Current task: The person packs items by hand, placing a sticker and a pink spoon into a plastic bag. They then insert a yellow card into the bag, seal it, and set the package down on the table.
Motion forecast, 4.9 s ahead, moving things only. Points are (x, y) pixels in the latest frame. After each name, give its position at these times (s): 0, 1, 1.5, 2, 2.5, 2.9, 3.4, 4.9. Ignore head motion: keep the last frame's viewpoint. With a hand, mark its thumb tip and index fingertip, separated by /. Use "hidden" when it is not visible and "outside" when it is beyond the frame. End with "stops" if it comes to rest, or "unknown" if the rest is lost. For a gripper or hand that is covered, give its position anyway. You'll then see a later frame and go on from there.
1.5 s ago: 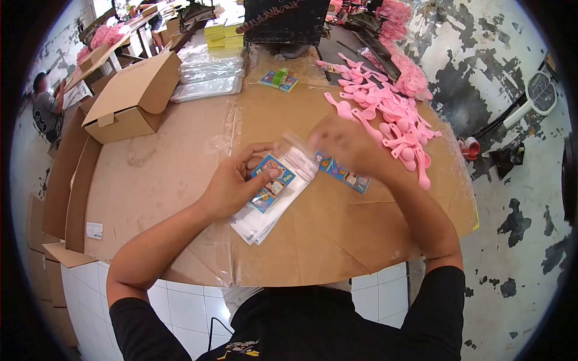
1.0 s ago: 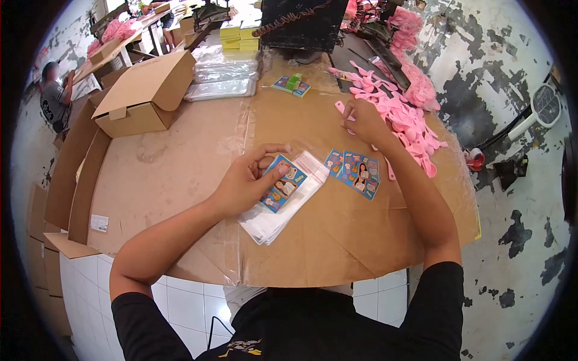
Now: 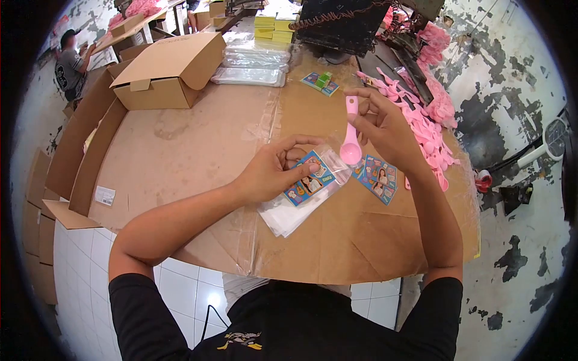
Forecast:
clear plastic bag: (310, 175) (310, 174) (316, 169) (325, 171) (315, 184) (317, 188) (316, 172) (310, 165)
blue sticker card with yellow back: (307, 178) (305, 188) (315, 185) (326, 182) (313, 194) (315, 199) (316, 182) (310, 170)
pink plastic spoon: (351, 132) (315, 162) (320, 166) (319, 159) (313, 169) (313, 173) (309, 153) hidden
left hand: (317, 166)/(322, 144) (315, 161)/(319, 147) (314, 158)/(324, 139) (316, 153)/(324, 127) (311, 157)/(316, 133) (311, 157)/(320, 135) (306, 140)/(310, 122) (300, 140)/(306, 144)
right hand: (351, 118)/(346, 96) (343, 145)/(337, 123) (354, 147)/(346, 142) (349, 143)/(349, 138) (328, 145)/(325, 131) (359, 108)/(362, 99) (493, 171)/(497, 157) (324, 147)/(320, 143)

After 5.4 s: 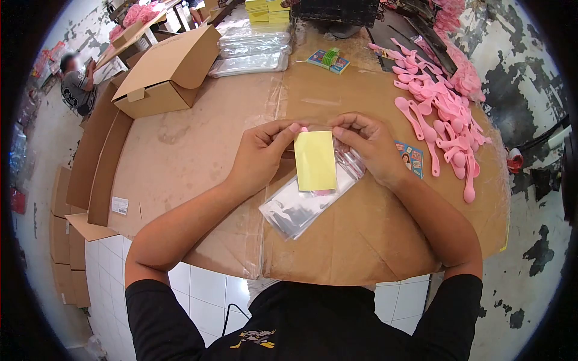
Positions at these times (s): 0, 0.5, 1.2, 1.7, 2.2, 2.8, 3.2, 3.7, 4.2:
clear plastic bag: (316, 158) (317, 161) (321, 162) (320, 160) (318, 158) (144, 58) hidden hidden hidden
blue sticker card with yellow back: (316, 161) (317, 164) (321, 163) (320, 161) (318, 158) (142, 56) hidden hidden hidden
blue sticker card with yellow back: (410, 160) (410, 160) (410, 160) (410, 160) (410, 160) (410, 160) (410, 160) (401, 165) (400, 146)
left hand: (297, 127)/(307, 127) (301, 131)/(307, 130) (295, 130)/(309, 129) (300, 134)/(309, 125) (298, 130)/(306, 117) (125, 67)/(135, 58) (197, 70)/(200, 61) (315, 171)/(311, 156) (309, 157)/(307, 149)
right hand: (335, 132)/(330, 128) (335, 132)/(330, 128) (342, 133)/(333, 131) (338, 133)/(331, 127) (335, 146)/(328, 120) (334, 146)/(329, 125) (337, 140)/(333, 127) (412, 162)/(411, 146) (414, 142)/(414, 135)

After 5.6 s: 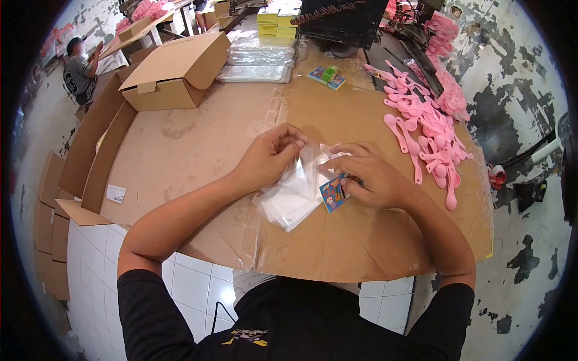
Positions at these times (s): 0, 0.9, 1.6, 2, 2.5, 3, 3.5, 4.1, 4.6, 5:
clear plastic bag: (291, 176) (300, 180) (302, 178) (304, 180) (308, 165) (312, 161) (308, 163) (306, 166) (306, 166) (309, 170)
blue sticker card with yellow back: (335, 192) (348, 146) (353, 140) (337, 166) (315, 158) (312, 161) (310, 160) (309, 163) (308, 163) (310, 169)
pink plastic spoon: (396, 132) (396, 132) (396, 132) (396, 132) (396, 132) (377, 134) (358, 136) (358, 136) (366, 132) (352, 147)
left hand: (301, 144)/(304, 141) (310, 151)/(314, 129) (310, 151)/(312, 122) (314, 165)/(321, 130) (314, 158)/(315, 123) (315, 158)/(317, 130) (314, 154)/(315, 131) (313, 157)/(317, 138) (315, 158)/(319, 138) (317, 163)/(323, 143)
right hand: (349, 183)/(331, 170) (359, 140)/(355, 126) (367, 134)/(363, 124) (346, 158)/(340, 146) (341, 149)/(340, 139) (388, 131)/(391, 126) (382, 135)/(374, 131) (382, 128)/(375, 124) (390, 127)/(381, 124) (379, 136)/(370, 135)

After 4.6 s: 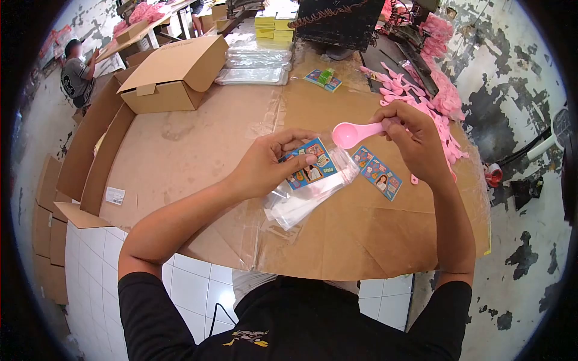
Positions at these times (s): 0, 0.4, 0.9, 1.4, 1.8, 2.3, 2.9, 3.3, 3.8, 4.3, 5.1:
clear plastic bag: (305, 166) (307, 170) (306, 176) (307, 181) (312, 170) (321, 164) (310, 186) (310, 177) (308, 165) (295, 159) (297, 170)
blue sticker card with yellow back: (307, 163) (309, 169) (298, 183) (299, 193) (310, 187) (326, 177) (309, 197) (310, 185) (306, 175) (294, 169) (295, 179)
pink plastic spoon: (363, 132) (349, 146) (341, 152) (306, 176) (322, 168) (306, 152) (305, 162) (303, 158) (301, 145) (300, 140) (298, 148)
left hand: (313, 158)/(318, 139) (316, 163)/(321, 143) (316, 167)/(321, 151) (314, 163)/(326, 154) (311, 151)/(324, 137) (314, 154)/(320, 126) (311, 161)/(315, 132) (306, 150)/(315, 132) (297, 134)/(302, 123) (287, 132)/(291, 123) (288, 139)/(292, 130)
right hand: (386, 127)/(378, 124) (376, 136)/(367, 135) (355, 143)/(343, 131) (348, 143)/(320, 114) (343, 130)/(341, 127) (339, 117)/(336, 107) (325, 135)/(320, 126) (411, 128)/(415, 135) (504, 228)/(509, 217) (498, 188)/(498, 188) (508, 194)/(509, 181)

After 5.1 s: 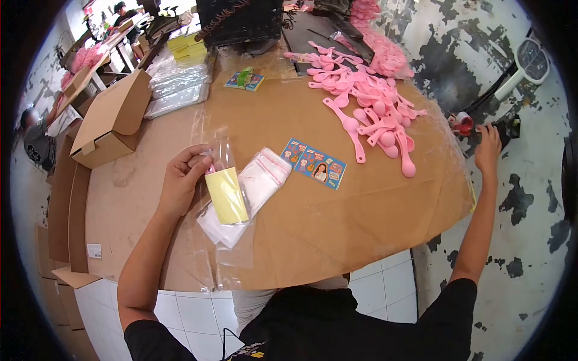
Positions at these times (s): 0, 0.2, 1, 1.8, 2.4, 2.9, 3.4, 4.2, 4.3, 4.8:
clear plastic bag: (226, 186) (226, 186) (252, 181) (256, 187) (254, 184) (232, 156) (96, 148) hidden hidden hidden
blue sticker card with yellow back: (227, 196) (228, 196) (255, 192) (257, 191) (255, 188) (233, 156) (97, 149) hidden hidden hidden
pink plastic spoon: (210, 169) (210, 167) (239, 163) hidden hidden hidden hidden hidden hidden hidden
clear plastic bag: hidden hidden hidden hidden hidden hidden (218, 202) (229, 209) (228, 209) (233, 198)
left hand: (207, 159)/(211, 148) (207, 160)/(211, 147) (232, 161)/(240, 155) (229, 165)/(238, 158) (230, 165)/(237, 155) (210, 151)/(213, 136) (78, 158)/(86, 149) (241, 190)/(233, 168) (241, 189)/(234, 171) (233, 186)/(228, 180)
right hand: (482, 143)/(479, 128) (438, 128)/(434, 114) (258, 159)/(252, 152) (270, 154)/(260, 154) (265, 164)/(256, 144) (269, 154)/(264, 131) (253, 210)/(240, 194) (255, 189)/(248, 182) (255, 188)/(247, 181) (299, 163)/(294, 146)

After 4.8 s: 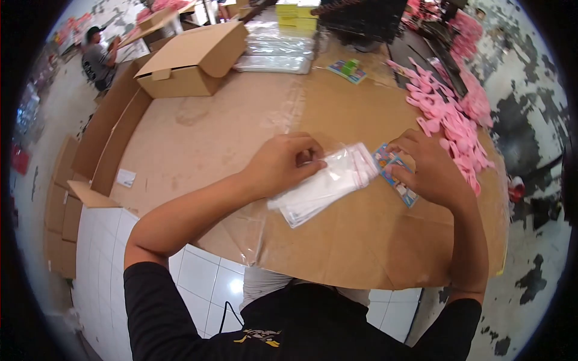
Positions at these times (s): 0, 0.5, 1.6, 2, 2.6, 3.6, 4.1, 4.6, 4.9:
clear plastic bag: (316, 179) (317, 180) (323, 187) (327, 186) (338, 181) (325, 177) (325, 180) (331, 177) (329, 189)
blue sticker card with yellow back: (397, 173) (411, 160) (368, 156) (367, 166) (348, 180) (324, 181) (321, 183) (327, 184) (324, 191)
pink plastic spoon: (430, 138) (430, 138) (430, 138) (430, 138) (430, 138) (420, 126) (374, 125) (335, 178) (331, 192)
left hand: (321, 167)/(318, 159) (327, 167)/(329, 135) (329, 162)/(329, 148) (332, 167)/(336, 146) (337, 171)/(339, 142) (334, 167)/(339, 143) (336, 169)/(342, 144) (334, 165)/(344, 149) (335, 170)/(349, 154)
right hand: (395, 169)/(395, 151) (417, 159)/(416, 149) (368, 150)/(367, 139) (365, 164)/(359, 154) (366, 167)/(364, 153) (421, 128)/(418, 115) (390, 110)/(385, 81) (376, 146)/(361, 123) (361, 162)/(342, 147)

